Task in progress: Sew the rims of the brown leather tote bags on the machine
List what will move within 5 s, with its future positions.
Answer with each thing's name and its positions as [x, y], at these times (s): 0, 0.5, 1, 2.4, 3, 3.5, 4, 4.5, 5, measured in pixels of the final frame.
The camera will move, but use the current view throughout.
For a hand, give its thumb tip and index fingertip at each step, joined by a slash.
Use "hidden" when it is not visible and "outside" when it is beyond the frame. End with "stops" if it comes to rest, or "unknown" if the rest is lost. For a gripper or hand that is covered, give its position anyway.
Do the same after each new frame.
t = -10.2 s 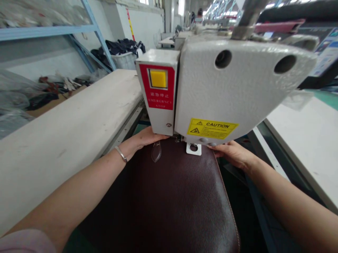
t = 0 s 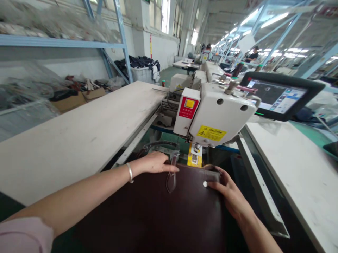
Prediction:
brown leather tote bag: [161, 213] [158, 225] [179, 227] [201, 196] stops
right hand: [208, 178]/[211, 167] [171, 183]/[173, 173] unknown

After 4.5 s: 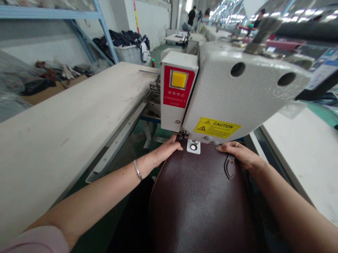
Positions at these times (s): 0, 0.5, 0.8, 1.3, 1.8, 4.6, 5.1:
brown leather tote bag: [202, 201] [201, 201] [203, 203] [202, 202] [203, 202] [152, 232] [159, 200]
left hand: [181, 147]/[185, 138] [185, 149]/[186, 139] [185, 148]/[185, 138] [184, 146]/[185, 138] [185, 149]/[186, 141] [173, 158]/[154, 160] [169, 135]/[162, 135]
right hand: [217, 148]/[228, 154] [210, 148]/[208, 147] [207, 148]/[204, 143] [207, 145]/[204, 138] [208, 147]/[204, 140] [209, 179]/[201, 173] [204, 152]/[196, 150]

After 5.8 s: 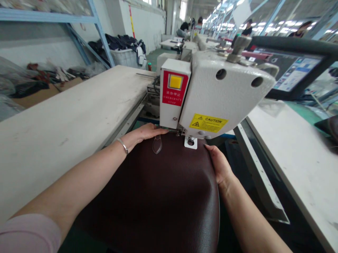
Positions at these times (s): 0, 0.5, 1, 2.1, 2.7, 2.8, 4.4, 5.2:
brown leather tote bag: [158, 195] [158, 195] [157, 194] [157, 194] [154, 193] [154, 194] outside [203, 205]
left hand: [167, 132]/[159, 134] [167, 133]/[159, 136] [168, 133]/[162, 136] [171, 135]/[165, 137] [164, 136]/[157, 139] [164, 136]/[157, 140] [191, 192]/[183, 186] [184, 149]/[179, 148]
right hand: [203, 147]/[192, 143] [201, 149]/[193, 147] [197, 150]/[193, 146] [198, 149]/[198, 144] [194, 158]/[193, 155] [194, 158]/[193, 155] [187, 202]/[196, 203] [209, 155]/[222, 162]

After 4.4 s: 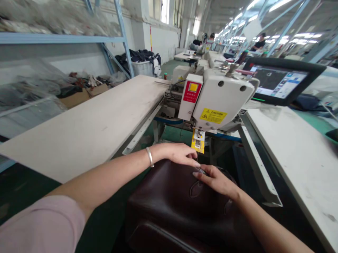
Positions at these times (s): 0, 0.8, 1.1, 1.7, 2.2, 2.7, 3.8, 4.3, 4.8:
brown leather tote bag: [185, 209] [207, 182] [208, 177] stops
left hand: [198, 167]/[192, 165] [193, 139]/[189, 140] [191, 135]/[194, 133] [191, 136]/[196, 134] [192, 139]/[196, 131] [193, 141]/[195, 130] [198, 144]/[194, 131] stops
right hand: [195, 176]/[202, 179] [214, 146]/[225, 154] [214, 138]/[221, 145] [215, 137]/[218, 141] [215, 137]/[219, 142] [215, 138]/[219, 142] [214, 138]/[218, 143] [211, 139]/[212, 142] [210, 138]/[207, 136]

